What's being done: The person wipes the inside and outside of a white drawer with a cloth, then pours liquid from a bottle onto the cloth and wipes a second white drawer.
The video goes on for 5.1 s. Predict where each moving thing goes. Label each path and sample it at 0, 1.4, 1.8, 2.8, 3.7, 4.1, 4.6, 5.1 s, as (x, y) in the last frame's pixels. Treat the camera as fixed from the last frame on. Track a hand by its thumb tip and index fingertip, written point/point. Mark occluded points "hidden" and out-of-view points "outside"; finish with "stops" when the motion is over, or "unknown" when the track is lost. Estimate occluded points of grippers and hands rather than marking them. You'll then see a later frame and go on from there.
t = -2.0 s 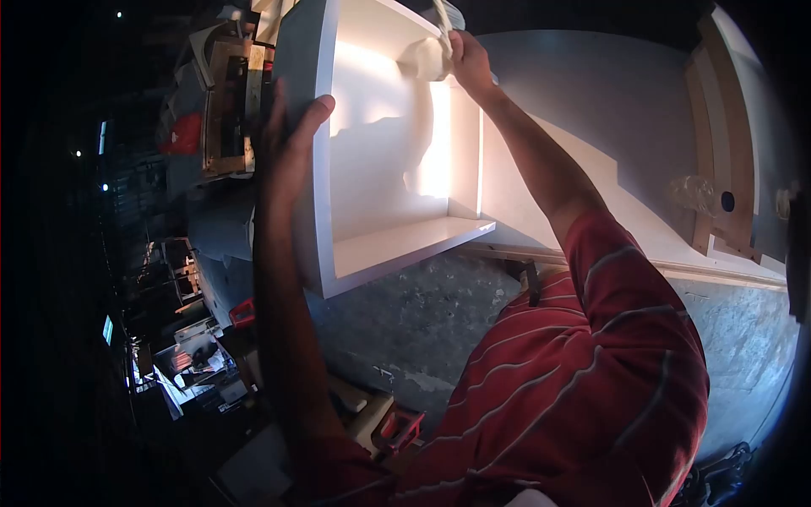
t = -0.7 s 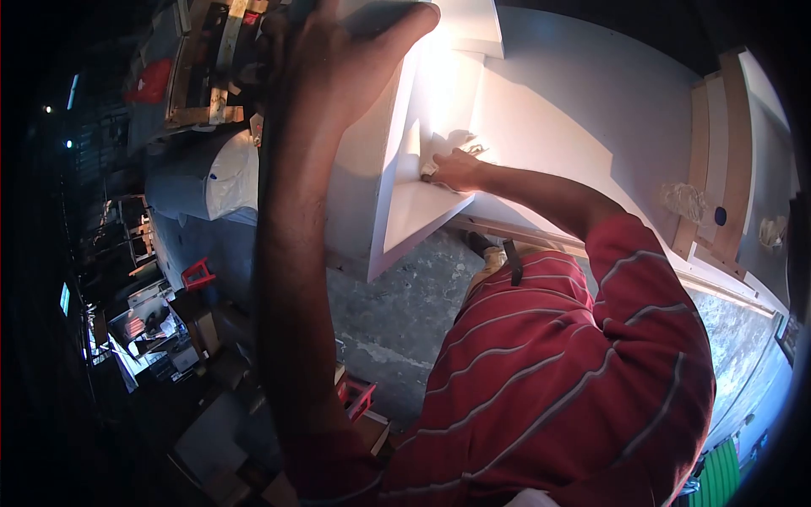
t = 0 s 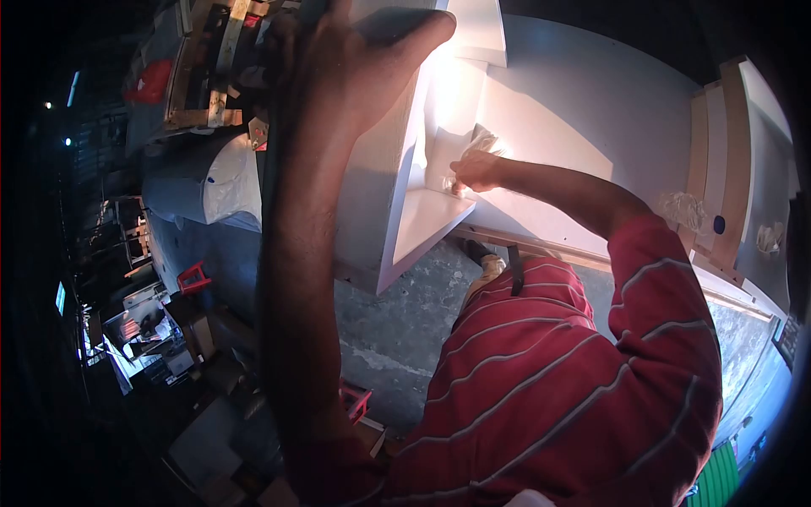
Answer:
white wooden drawer: (412, 127) (405, 125) (409, 120) (408, 87) (430, 67) (413, 65) (411, 68) (427, 71)
off-white wiping cloth: (474, 152) (471, 105) (457, 158) (476, 70) (442, 126) (434, 160) (421, 169) (424, 172)
left hand: (483, 31)/outside (466, 33)/outside (463, 33)/outside (436, 37)/outside (439, 33)/outside (438, 34)/outside (436, 32)/outside (443, 31)/outside
right hand: (466, 178)/(454, 188) (461, 115)/(448, 104) (445, 173)/(436, 172) (475, 73)/(474, 73) (439, 144)/(437, 135) (432, 184)/(438, 171) (432, 182)/(425, 176) (430, 184)/(427, 174)

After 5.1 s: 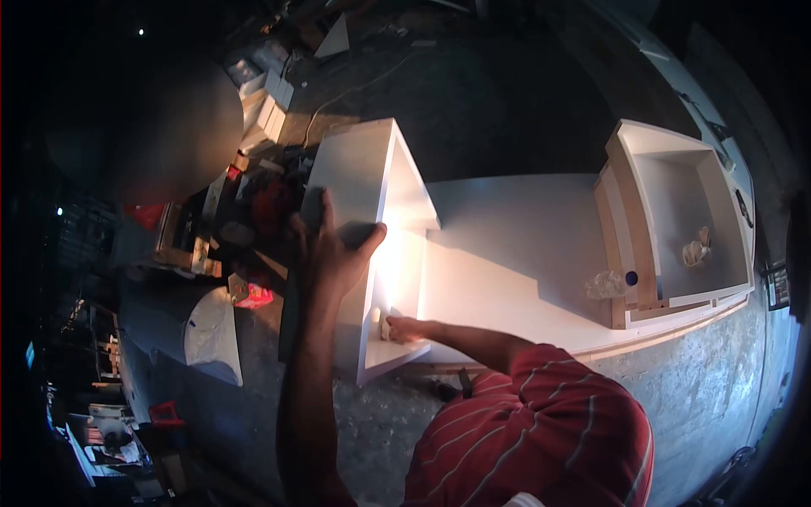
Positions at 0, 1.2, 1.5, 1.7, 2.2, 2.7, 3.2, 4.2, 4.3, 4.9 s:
white wooden drawer: (376, 253) (372, 280) (375, 266) (377, 264) (376, 267) (373, 279) (374, 277) (373, 273) stops
off-white wiping cloth: (387, 326) (382, 336) (367, 340) (392, 330) (398, 254) (397, 287) (402, 256) (409, 228) (409, 238) (406, 239)
left hand: (383, 229)/(320, 188) (373, 241)/(357, 208) (381, 228)/(324, 185) (382, 227)/(325, 189) (382, 232)/(326, 190) (398, 229)/(326, 191) (372, 243)/(370, 216) (381, 230)/(324, 185) stops
right hand: (392, 334)/(389, 327) (388, 341)/(374, 340) (372, 344)/(359, 344) (397, 340)/(393, 340) (413, 264)/(410, 258) (406, 299)/(406, 295) (414, 268)/(414, 267) (420, 237)/(413, 229) (421, 252)/(417, 246) (419, 249)/(417, 243)

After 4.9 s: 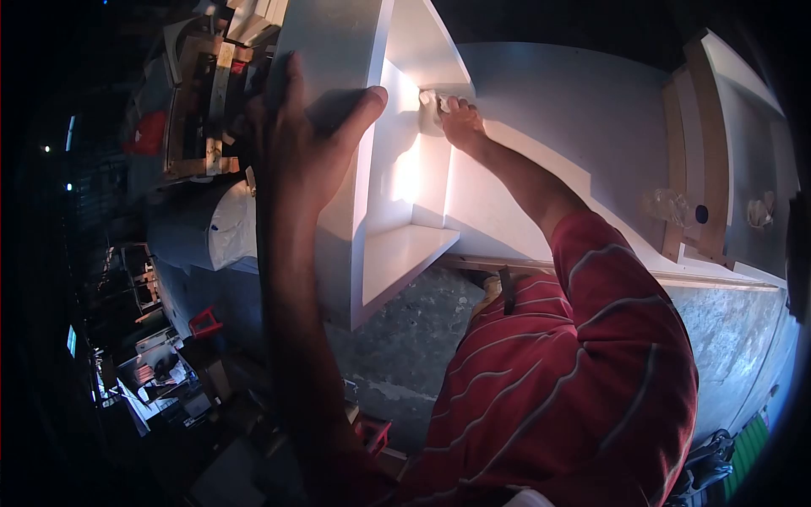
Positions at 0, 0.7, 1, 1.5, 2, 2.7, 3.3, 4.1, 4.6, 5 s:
white wooden drawer: (378, 158) (349, 140) (344, 142) (329, 149) (338, 167) (381, 168) (411, 166) (422, 159) (427, 146) (425, 154)
off-white wiping cloth: (435, 108) (448, 111) (459, 141) outside (400, 19) (377, 62) (401, 140) (353, 164) outside outside
left hand: (385, 102)/(294, 56) (243, 115)/(249, 108) (245, 118)/(239, 101) (272, 102)/(235, 91) (277, 159)/(224, 115) (410, 270)/(324, 259) (433, 275)/(361, 256) (442, 276)/(379, 256) (441, 266)/(412, 249) (443, 268)/(404, 248)
right hand: (450, 120)/(447, 113) (443, 127)/(445, 112) (459, 138)/(463, 132) outside (375, 42)/(384, 26) (422, 100)/(411, 90) (453, 167)/(410, 155) (392, 157)/(349, 134) outside (431, 11)/(405, 0)

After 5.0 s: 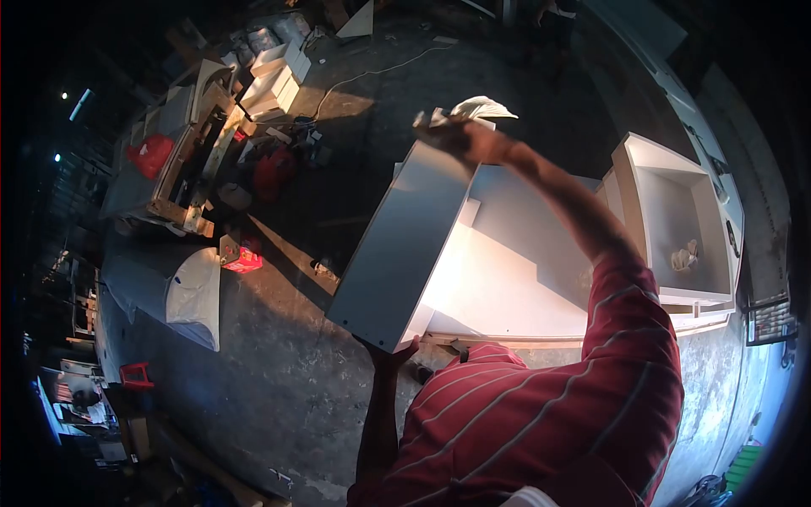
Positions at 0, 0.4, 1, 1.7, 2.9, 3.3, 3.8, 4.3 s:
white wooden drawer: (412, 241) (413, 236) (413, 241) (413, 236) (398, 261) (403, 252) (393, 259) (382, 269)
off-white wiping cloth: (463, 118) (464, 68) (425, 151) (456, 260) (419, 238) (398, 186) (424, 282) (398, 299)
left hand: (415, 337)/(384, 316) (415, 332)/(369, 311) (416, 331)/(367, 311) (418, 331)/(370, 310) (416, 333)/(400, 320) (413, 332)/(394, 317) (413, 337)/(392, 319) (402, 340)/(385, 322)
right hand: (450, 131)/(435, 120) (470, 81)/(461, 67) (436, 169)/(419, 158) (486, 231)/(460, 232) (431, 259)/(420, 243) (410, 194)/(403, 178) (433, 275)/(429, 265) (398, 307)/(392, 297)

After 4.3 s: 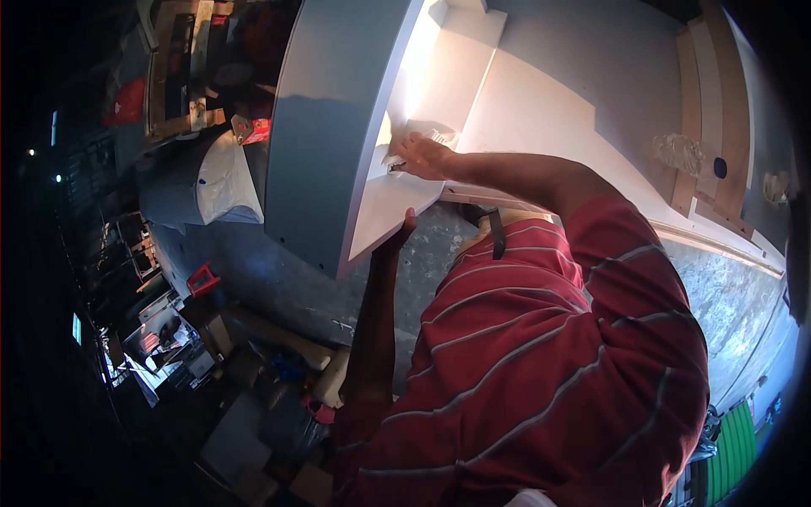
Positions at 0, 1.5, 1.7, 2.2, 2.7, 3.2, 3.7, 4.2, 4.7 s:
white wooden drawer: (374, 120) (390, 111) (386, 115) (392, 110) (387, 104) (390, 102) (393, 107) (387, 111) (381, 108)
off-white wiping cloth: (408, 150) (454, 22) (452, 20) (518, 19) (486, 20) outside outside (482, 26) (423, 115)
right hand: (409, 159)/(401, 147) (455, 28)/(449, 21) (456, 24)/(457, 22) (506, 23)/(509, 25) (483, 32)/(479, 27) outside outside (477, 40)/(482, 33) (426, 141)/(412, 149)

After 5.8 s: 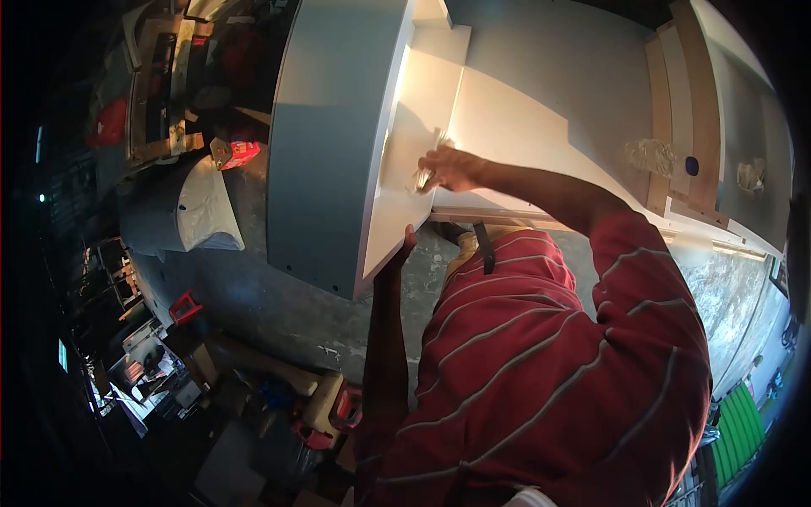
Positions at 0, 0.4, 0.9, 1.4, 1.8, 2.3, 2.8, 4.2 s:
white wooden drawer: (367, 133) (367, 131) (366, 131) (364, 131) (372, 131) (380, 107) (357, 108) (313, 113)
off-white wiping cloth: (428, 172) (448, 23) (431, 40) (412, 61) (447, 31) outside outside (265, 3)
left hand: (409, 226)/(384, 206) (409, 230)/(381, 208) (407, 230)/(383, 212) (407, 230)/(382, 211) (415, 228)/(389, 208) (421, 231)/(388, 208) (330, 301)/(336, 245) (401, 215)/(286, 222)
right hand: (437, 176)/(426, 183) (449, 39)/(437, 27) (429, 57)/(420, 51) (421, 72)/(422, 68) (452, 43)/(456, 44) outside outside (313, 25)/(275, 18)

